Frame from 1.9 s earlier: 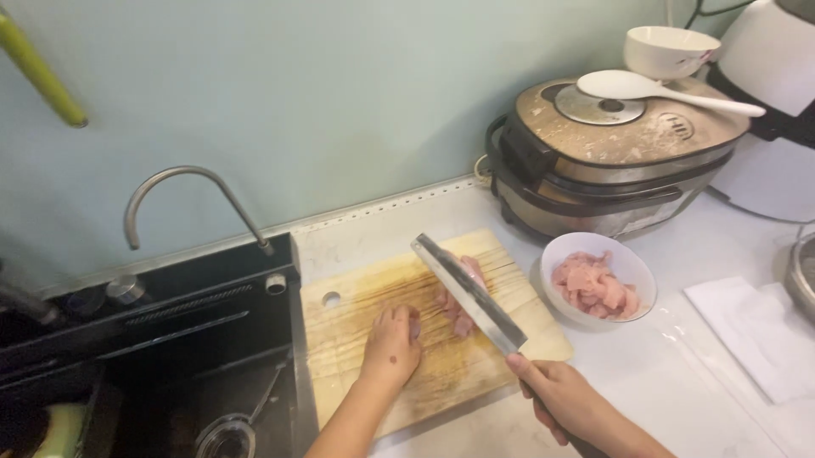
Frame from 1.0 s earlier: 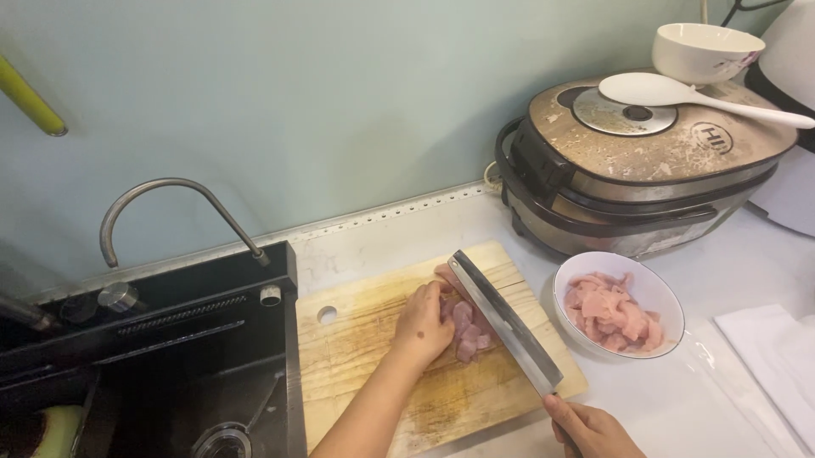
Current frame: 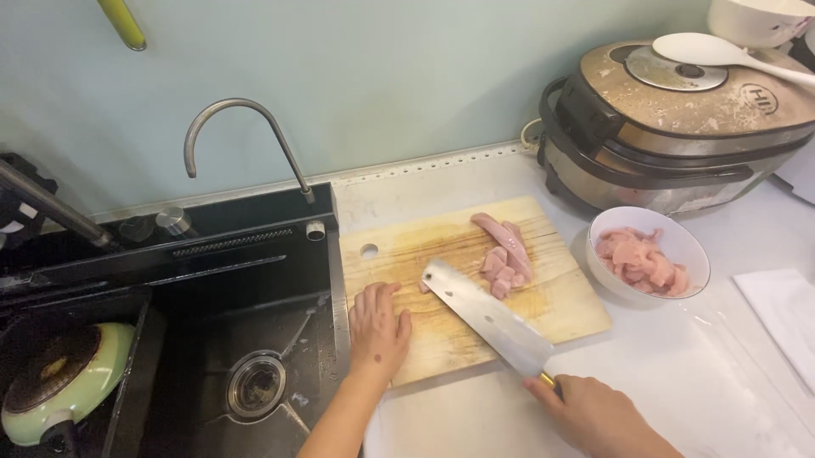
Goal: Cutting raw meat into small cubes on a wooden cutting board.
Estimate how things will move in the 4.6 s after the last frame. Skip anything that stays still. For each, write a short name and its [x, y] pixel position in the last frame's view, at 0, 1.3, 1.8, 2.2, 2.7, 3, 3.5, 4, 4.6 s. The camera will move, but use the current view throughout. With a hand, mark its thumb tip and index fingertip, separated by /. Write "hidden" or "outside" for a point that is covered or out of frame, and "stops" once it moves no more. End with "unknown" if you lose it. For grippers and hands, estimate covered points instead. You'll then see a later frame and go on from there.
steel cleaver: [494, 323] [517, 284] [543, 283] [540, 282] [491, 330] [502, 325] [506, 292] [498, 330] [521, 265]
small piece of raw meat: hidden hidden hidden [484, 259] [460, 277] [442, 290] [442, 290] hidden hidden
left hand: [406, 313]/[396, 284] [463, 292]/[458, 264] [492, 229]/[495, 215] [474, 272]/[465, 249] [391, 293]/[386, 282] [397, 309]/[394, 295] [397, 309]/[397, 292] [398, 297]/[398, 284] [465, 304]/[464, 267]
right hand: [531, 370]/[553, 387] [548, 348]/[559, 389] [574, 348]/[579, 392] [577, 348]/[583, 392] [539, 382]/[565, 396] [546, 374]/[563, 402] [547, 362]/[570, 403] [545, 388]/[573, 428] [557, 324]/[569, 368]

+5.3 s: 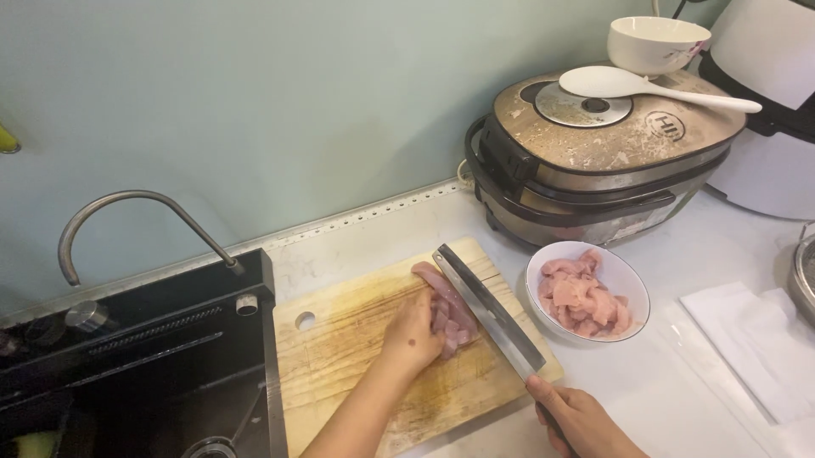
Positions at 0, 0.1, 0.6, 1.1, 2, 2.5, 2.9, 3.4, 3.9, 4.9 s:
steel cleaver: [494, 316] [491, 314] [469, 312] [445, 377] [448, 381] [432, 358] [454, 318] [483, 331] [495, 318] [453, 374]
small piece of raw meat: [438, 314] [439, 314] [370, 343] [370, 351] [370, 351] [380, 344] [389, 339] hidden hidden hidden
small piece of raw meat: hidden hidden hidden hidden hidden hidden hidden hidden [444, 332] [376, 360]
left hand: [444, 327]/[436, 297] [446, 328]/[435, 294] [370, 348]/[341, 334] [348, 382]/[337, 364] [345, 378]/[339, 367] [331, 370]/[333, 351] [383, 358]/[380, 326] [545, 284]/[519, 244] [446, 351]/[437, 321] [348, 392]/[333, 366]
right hand: [533, 378]/[547, 425] [532, 379]/[547, 425] [512, 399]/[532, 440] [489, 441]/outside [486, 433]/outside [485, 430]/outside [501, 384]/[520, 432] [511, 379]/[527, 429] [535, 379]/[551, 429] [501, 426]/outside

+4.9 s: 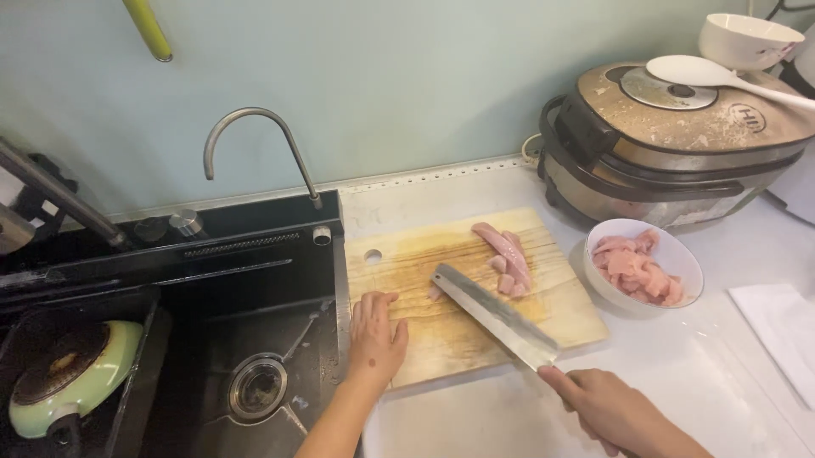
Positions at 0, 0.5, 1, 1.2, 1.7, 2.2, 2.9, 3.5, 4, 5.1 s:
steel cleaver: [500, 321] [504, 309] [503, 313] [503, 329] [499, 306] [510, 286] [541, 285] [518, 278] [507, 336] [521, 279]
small piece of raw meat: [436, 291] [436, 291] [438, 290] [439, 289] [442, 288] [487, 280] hidden hidden hidden hidden
small piece of raw meat: hidden hidden hidden hidden hidden hidden [508, 283] [446, 290] hidden [450, 296]
left hand: [403, 319]/[394, 294] [402, 322]/[397, 298] [403, 322]/[398, 300] [404, 311]/[397, 288] [422, 297]/[415, 266] [483, 290]/[480, 260] [506, 284]/[501, 257] [435, 311]/[421, 266] [409, 327]/[396, 296] [446, 302]/[436, 278]
right hand: [543, 369]/[575, 416] [546, 367]/[570, 405] [548, 378]/[576, 422] [541, 383]/[570, 422] [546, 368]/[572, 418] [548, 340]/[562, 384] [577, 343]/[584, 390] [561, 361]/[578, 396] [546, 396]/[578, 415] [558, 350]/[582, 401]

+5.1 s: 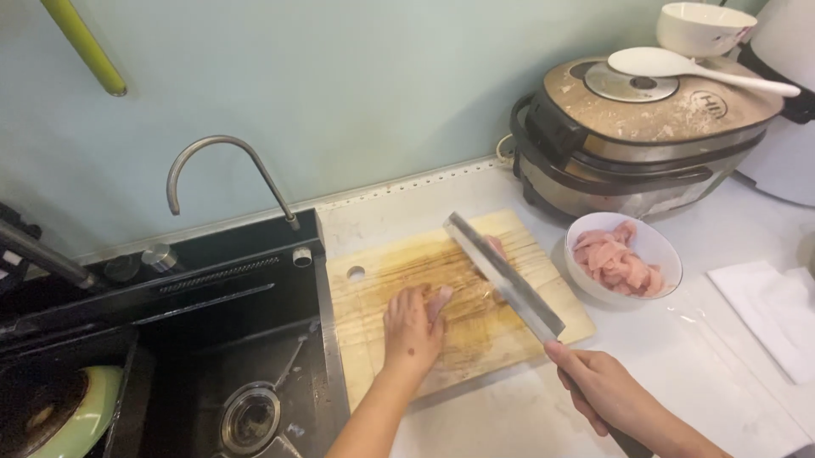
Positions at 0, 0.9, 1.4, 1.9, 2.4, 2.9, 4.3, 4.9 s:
steel cleaver: [508, 280] [542, 294] [535, 282] [491, 316] [495, 316] [502, 331] [506, 298] [534, 285]
small piece of raw meat: [509, 291] [509, 291] [475, 271] [455, 286] [436, 301] hidden hidden hidden
left hand: [437, 309]/[425, 285] [529, 234]/[529, 217] [466, 286]/[471, 263] [400, 320]/[396, 296] [400, 336]/[395, 312] [400, 334]/[397, 311] [550, 254]/[540, 221] [487, 277]/[479, 253]
right hand: [550, 348]/[577, 396] [563, 351]/[579, 390] [572, 346]/[588, 387] [544, 368]/[561, 383] [546, 388]/[577, 421] [548, 385]/[577, 408] [536, 342]/[549, 379] [572, 344]/[584, 386]

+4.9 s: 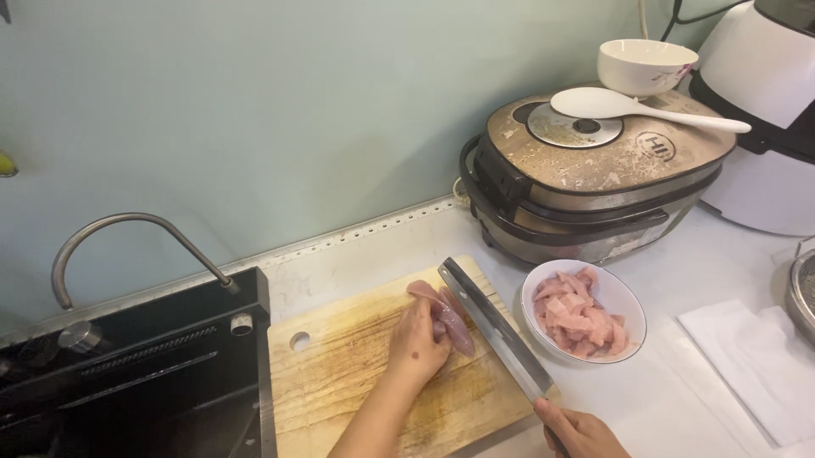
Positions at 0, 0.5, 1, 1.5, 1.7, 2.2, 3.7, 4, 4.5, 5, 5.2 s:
steel cleaver: [500, 333] [472, 325] [463, 403] [482, 359] [475, 405] [489, 410] [507, 359] [475, 369] [513, 344] [513, 338] [506, 337]
small piece of raw meat: [438, 329] [402, 360] [402, 360] [402, 360] [402, 360] [402, 360] [429, 339] [520, 305] hidden hidden hidden
left hand: [443, 336]/[434, 310] [381, 390]/[360, 359] [361, 403]/[346, 381] [362, 403]/[350, 381] [364, 404]/[353, 384] [361, 395]/[352, 379] [432, 325]/[437, 332] [521, 300]/[518, 304] [424, 280]/[433, 261] [433, 317]/[429, 310] [447, 301]/[441, 309]
right hand: [542, 400]/[558, 446] [523, 418]/[548, 457] outside [535, 452]/outside outside outside [554, 424]/outside [518, 428]/outside [540, 443]/[557, 429] [545, 429]/[558, 421] [547, 429]/[554, 415]

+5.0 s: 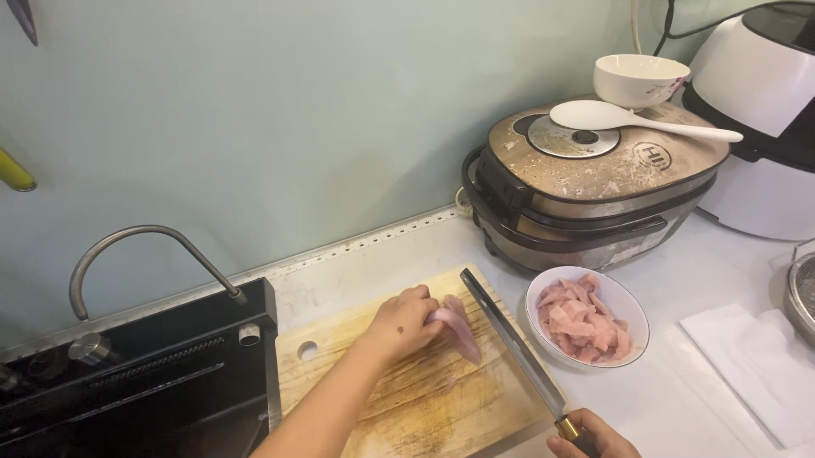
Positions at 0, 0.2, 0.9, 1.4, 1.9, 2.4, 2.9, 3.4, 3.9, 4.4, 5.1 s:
steel cleaver: [516, 346] [510, 345] [433, 356] [407, 329] [419, 359] [400, 334] [405, 358] [411, 339] [375, 347] [385, 362] [406, 338]
long strip of raw meat: [456, 326] [449, 312] [372, 375] [367, 379] [356, 380] [364, 375] [353, 378] [356, 380] [341, 392] [343, 388] [332, 391]
left hand: [439, 324]/[434, 317] [454, 308]/[448, 316] [398, 350]/[392, 343] [409, 349]/[403, 344] [395, 351]/[388, 350] [390, 353]/[385, 352] [388, 356]/[380, 353] [371, 358]/[368, 357] [378, 365]/[370, 360] [362, 366]/[357, 366] [345, 366]/[342, 367]
right hand: [550, 437]/[562, 429] [552, 437]/[559, 423] [478, 411]/[482, 439] [437, 381]/[453, 412] [463, 410]/[471, 443] [439, 371]/[444, 400] [445, 410]/[452, 443] [450, 388]/[456, 420] [413, 394]/[424, 423] [430, 416]/[435, 447] [437, 385]/[447, 416]

